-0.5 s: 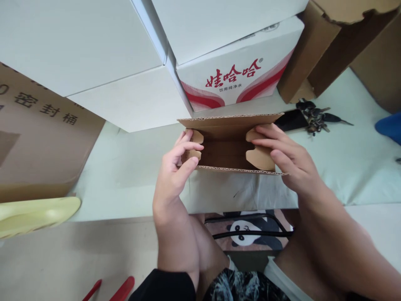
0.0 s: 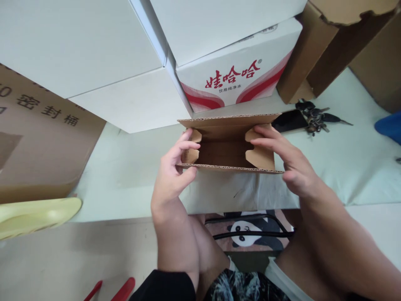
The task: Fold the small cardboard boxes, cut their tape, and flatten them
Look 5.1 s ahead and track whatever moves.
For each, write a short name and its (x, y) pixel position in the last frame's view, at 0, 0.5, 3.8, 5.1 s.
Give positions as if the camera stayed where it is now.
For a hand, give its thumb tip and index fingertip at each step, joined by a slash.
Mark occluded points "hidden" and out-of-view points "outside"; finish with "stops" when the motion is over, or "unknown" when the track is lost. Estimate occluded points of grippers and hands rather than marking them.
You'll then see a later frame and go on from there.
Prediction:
small brown cardboard box: (231, 146) (229, 146) (245, 166) (240, 163)
left hand: (199, 166)/(199, 148) (205, 151)/(186, 132) unknown

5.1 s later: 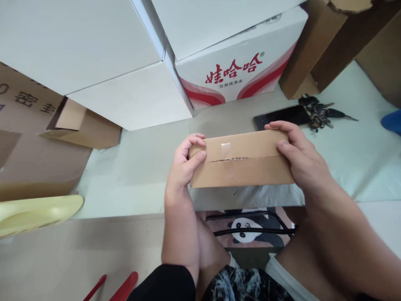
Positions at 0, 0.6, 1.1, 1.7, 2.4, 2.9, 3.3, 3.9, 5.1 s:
left hand: (207, 153)/(201, 148) (202, 158)/(195, 147) (209, 152)/(211, 145) (215, 157)/(224, 155) (218, 156)/(225, 147) (222, 162)/(229, 154) (219, 158)/(225, 149) (219, 155)/(225, 149) (220, 154)/(225, 147)
right hand: (272, 143)/(267, 128) (270, 145)/(263, 129) (267, 150)/(259, 136) (265, 150)/(258, 135) (265, 148)/(257, 134) (266, 147)/(258, 135) (267, 147)/(257, 134) (305, 129)/(302, 120) (274, 140)/(269, 140)

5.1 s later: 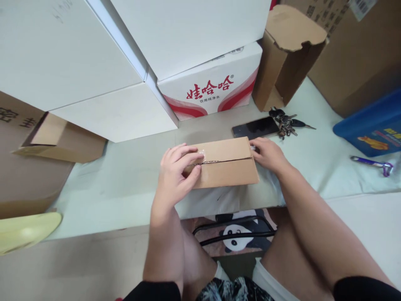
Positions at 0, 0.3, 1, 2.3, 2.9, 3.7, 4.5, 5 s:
white pen-shaped cutter: (254, 149) (262, 123) (233, 144) hidden (178, 172) hidden hidden hidden
left hand: (197, 164)/(202, 157) (197, 164)/(202, 158) (199, 167)/(203, 157) (204, 169)/(203, 157) stops
right hand: (249, 149)/(246, 148) (277, 125)/(275, 124) (290, 117)/(288, 122) (243, 140)/(252, 154) (246, 139)/(255, 156) (242, 151)/(252, 163) (241, 153)/(252, 166) (249, 149)/(259, 163)

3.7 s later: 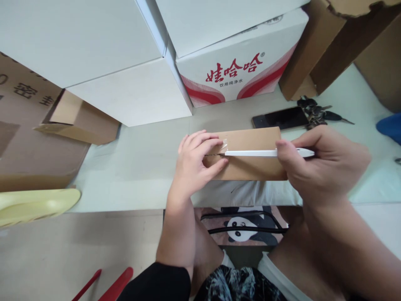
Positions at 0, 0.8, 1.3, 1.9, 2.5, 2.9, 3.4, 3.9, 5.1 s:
small brown cardboard box: (241, 155) (240, 155) (240, 155) (240, 154) (236, 153) (235, 156) (233, 163) (234, 157) (233, 166)
white pen-shaped cutter: hidden hidden hidden (290, 125) (288, 122) (258, 123) (249, 129) stops
left hand: (224, 158)/(223, 145) (225, 158)/(223, 146) (225, 157)/(223, 146) (224, 156)/(220, 141) (194, 147)/(199, 134) (194, 146)/(195, 136) (191, 146)/(189, 139) (193, 142)/(178, 150) (182, 146)/(190, 152)
right hand: (279, 139)/(287, 154) (278, 141)/(287, 158) (287, 138)/(296, 154) unknown

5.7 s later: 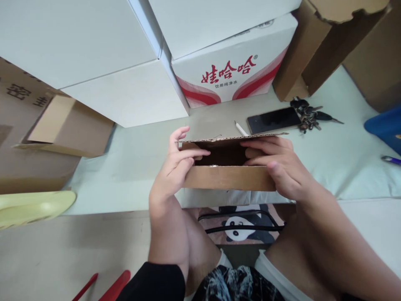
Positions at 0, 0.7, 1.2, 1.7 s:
small brown cardboard box: (229, 163) (229, 162) (235, 161) (237, 155)
left hand: (189, 158)/(204, 156) (185, 159)/(200, 170) (179, 162)/(201, 177) (191, 187)/(192, 169)
right hand: (266, 165)/(241, 169) (271, 163)/(247, 168) (304, 166)/(257, 169) (309, 152)/(272, 162)

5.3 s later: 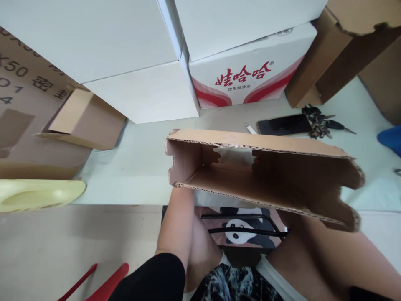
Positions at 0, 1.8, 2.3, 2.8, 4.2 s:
small brown cardboard box: hidden (215, 167) (194, 184) (232, 138) outside

